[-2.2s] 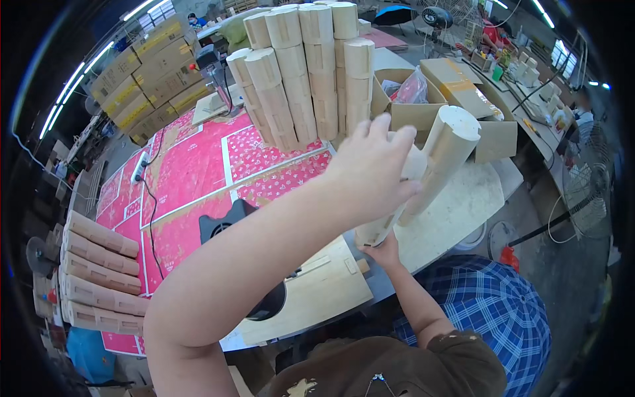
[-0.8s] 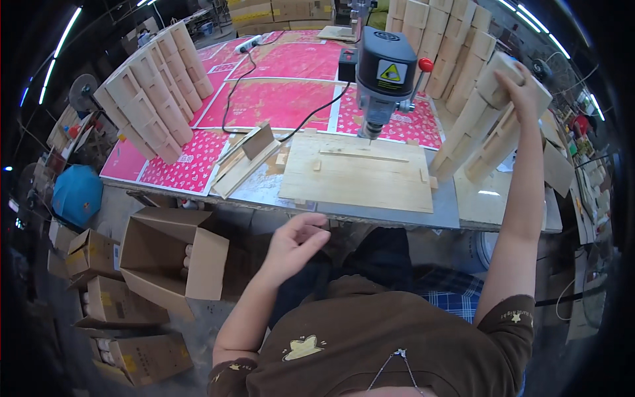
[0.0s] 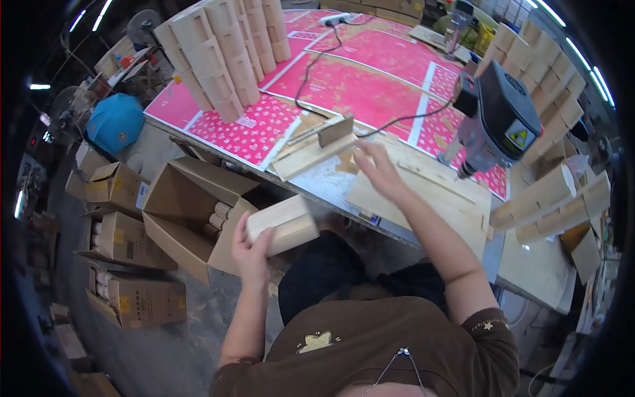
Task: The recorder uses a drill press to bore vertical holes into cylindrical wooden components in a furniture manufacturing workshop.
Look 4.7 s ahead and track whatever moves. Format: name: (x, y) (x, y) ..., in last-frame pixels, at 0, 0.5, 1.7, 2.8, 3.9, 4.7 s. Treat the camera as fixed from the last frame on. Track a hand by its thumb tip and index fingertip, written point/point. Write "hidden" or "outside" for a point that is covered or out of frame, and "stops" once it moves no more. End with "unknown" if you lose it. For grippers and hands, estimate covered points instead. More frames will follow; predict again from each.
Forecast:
grooved wooden cylinder: (282, 225) (209, 233) (404, 215) (426, 191) (438, 186) (442, 196)
wooden drilling jig with metal guide: (316, 147) (307, 140) (443, 233) (454, 206) (459, 201) (465, 212)
left hand: (268, 230)/(248, 211) (182, 244)/(177, 230) (402, 200)/(388, 188) (404, 205)/(407, 186) (415, 205)/(419, 183) (418, 210)/(423, 188)
right hand: (350, 164)/(356, 139) (329, 146)/(335, 133) (464, 238)/(468, 228) (486, 199)/(493, 190) (501, 204)/(497, 197) (535, 123)/(530, 127)

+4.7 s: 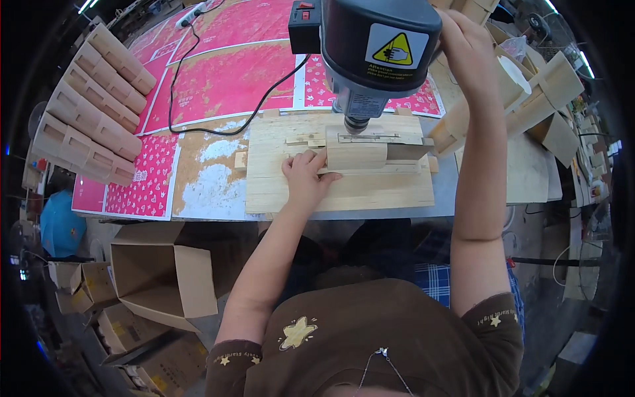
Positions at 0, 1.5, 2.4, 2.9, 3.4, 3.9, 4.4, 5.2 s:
grooved wooden cylinder: (356, 149) (344, 162) (337, 197) (340, 147) (334, 151) (334, 150) (333, 150) (354, 148)
wooden drilling jig with metal guide: (392, 155) (384, 163) (376, 198) (375, 152) (373, 155) (373, 155) (373, 154) (392, 154)
drill press feed lever with red knob: (443, 22) (442, 23) (442, 23) (442, 23) (447, 17) (435, 140) (440, 139) (429, 145)
left hand: (336, 177)/(330, 151) (331, 185)/(322, 165) (309, 190)/(313, 204) (331, 179)/(312, 146) (320, 179)/(309, 151) (320, 178)/(309, 151) (317, 177)/(310, 160) (339, 176)/(328, 149)
right hand: (435, 16)/(431, 24) (399, 161)/(401, 146) (387, 199)/(387, 183) (383, 147)/(386, 129) (441, 13)/(433, 10) (431, 136)/(427, 131) (434, 127)/(431, 128) (420, 141)/(415, 145)

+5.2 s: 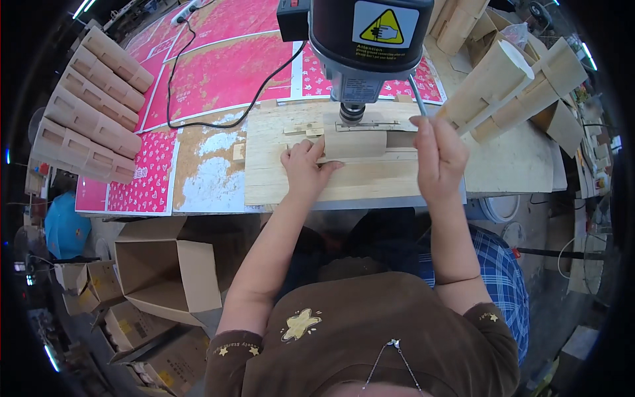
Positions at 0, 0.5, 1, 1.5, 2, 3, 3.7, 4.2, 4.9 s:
grooved wooden cylinder: (354, 136) (355, 135) (355, 134) (254, 193) (335, 186) (333, 135) (331, 137) (338, 135) (355, 135)
wooden drilling jig with metal guide: (393, 142) (391, 140) (393, 139) (346, 182) (376, 184) (373, 141) (374, 143) (378, 141) (390, 140)
drill press feed lever with red knob: (430, 131) (449, 98) (438, 6) (438, 6) (438, 6) (438, 6) (423, 134) (462, 44) (416, 136)
left hand: (339, 165)/(328, 138) (338, 163)/(329, 145) (339, 161)/(330, 144) (234, 193)/(234, 203) (312, 176)/(312, 192) (318, 166)/(308, 145) (316, 166)/(308, 141) (322, 165)/(314, 141) (336, 163)/(327, 141)
right hand: (420, 127)/(415, 131) (436, 87)/(436, 96) (401, 113)/(399, 93) (390, 174)/(394, 158) (384, 181)/(385, 164) (447, 33)/(457, 20) (412, 131)/(410, 125) (450, 35)/(448, 43) (407, 133)/(403, 125)

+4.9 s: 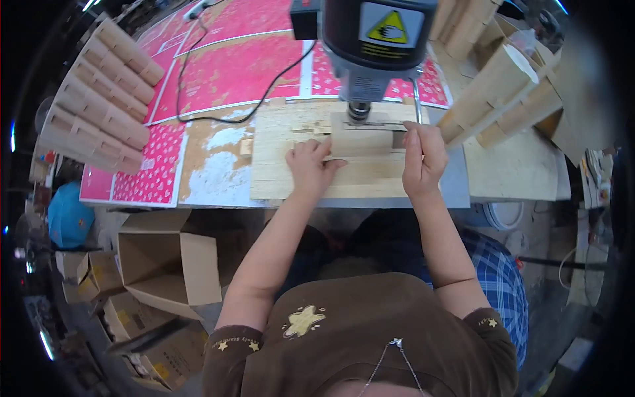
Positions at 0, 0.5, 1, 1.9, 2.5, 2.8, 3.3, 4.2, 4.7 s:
grooved wooden cylinder: (361, 135) (367, 134) (361, 134) (256, 177) (202, 174) (161, 178) (123, 184) (113, 176) (113, 176)
wooden drilling jig with metal guide: (396, 141) (405, 144) (398, 139) (358, 191) (359, 188) (358, 188) (370, 188) (375, 191) (368, 248)
drill press feed lever with red knob: (421, 136) (466, 39) (444, 9) stops
left hand: (342, 162)/(334, 140) (346, 163)/(336, 137) (350, 161)/(340, 142) (223, 189)/(243, 168) (196, 194)/(197, 181) (157, 195)/(161, 189) (125, 188)/(116, 188) (128, 187)/(114, 189) (379, 165)/(380, 126)
right hand: (412, 133)/(409, 126) (460, 35)/(451, 34) (407, 130)/(409, 107) (402, 187)/(402, 172) (404, 187)/(406, 171) (406, 188)/(406, 171) (415, 191)/(413, 175) (419, 196)/(419, 180) (409, 260)/(412, 246)

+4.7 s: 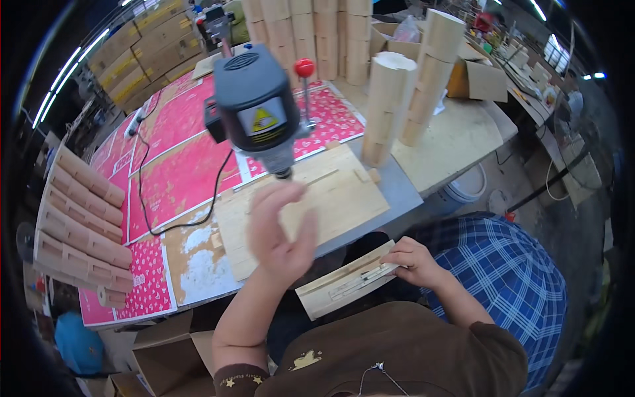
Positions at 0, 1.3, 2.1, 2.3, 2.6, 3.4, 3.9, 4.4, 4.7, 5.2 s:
grooved wooden cylinder: (392, 76) (266, 247) (282, 252) (299, 235) (299, 205) (285, 201) (284, 200) (292, 197) (302, 193) (302, 194)
wooden drilling jig with metal guide: (349, 280) (339, 234) (329, 225) (332, 221) (330, 192) (320, 190) (319, 191) (327, 188) (335, 184) (329, 187)
drill press feed lever with red knob: (305, 67) (305, 67) (305, 67) (305, 67) (305, 67) (306, 66) (339, 174) (326, 85) (317, 75) (335, 175)
left hand: (308, 211)/(290, 186) (271, 281)/(234, 236) (276, 274)/(267, 234) (302, 251)/(274, 218) (303, 234)/(275, 216) (284, 230)/(271, 215) (284, 231)/(272, 215) (289, 226)/(278, 210) (298, 223)/(287, 205) (299, 223)/(287, 206)
right hand: (389, 273)/(384, 260) (379, 220)/(374, 205) (349, 209)/(340, 195) (343, 215)/(335, 200) (339, 185)/(334, 170) (296, 55)/(297, 70) (331, 172)/(330, 169) (314, 81)/(318, 77) (303, 68)/(306, 66) (324, 171)/(323, 168)

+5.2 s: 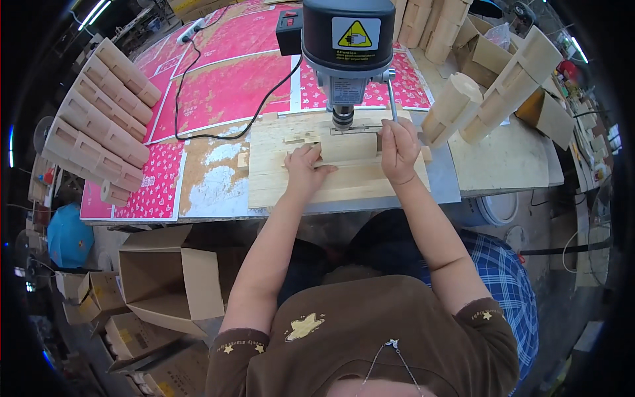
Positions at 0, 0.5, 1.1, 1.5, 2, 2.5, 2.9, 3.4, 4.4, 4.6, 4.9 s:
grooved wooden cylinder: (348, 142) (349, 141) (289, 171) (286, 193) (348, 176) (329, 144) (332, 144) (330, 144) (350, 141) stops
wooden drilling jig with metal guide: (377, 146) (384, 145) (357, 171) (349, 187) (383, 177) (364, 146) (367, 146) (368, 147) (386, 145) (385, 146) (380, 148)
drill press feed lever with red knob: (396, 133) (403, 9) (408, 14) (408, 14) (408, 14) (408, 14) (408, 14) (432, 79) (413, 12) (429, 73) (398, 132)
left hand: (333, 171)/(328, 149) (335, 168)/(329, 151) (281, 188)/(269, 181) (267, 182)/(264, 197) (326, 178)/(319, 183) (317, 175)/(302, 144) (315, 174)/(309, 149) (313, 173)/(307, 152) (332, 172)/(327, 149) (332, 172)/(327, 148) (330, 169)/(326, 153)
right hand: (383, 126)/(383, 122) outside (393, 162)/(398, 149) (381, 177)/(384, 161) (391, 174)/(394, 158) (370, 141)/(372, 125) (432, 52)/(438, 42) (422, 68)/(425, 82) (399, 2)/(401, 14) (417, 61)/(422, 78) (387, 126)/(385, 128)

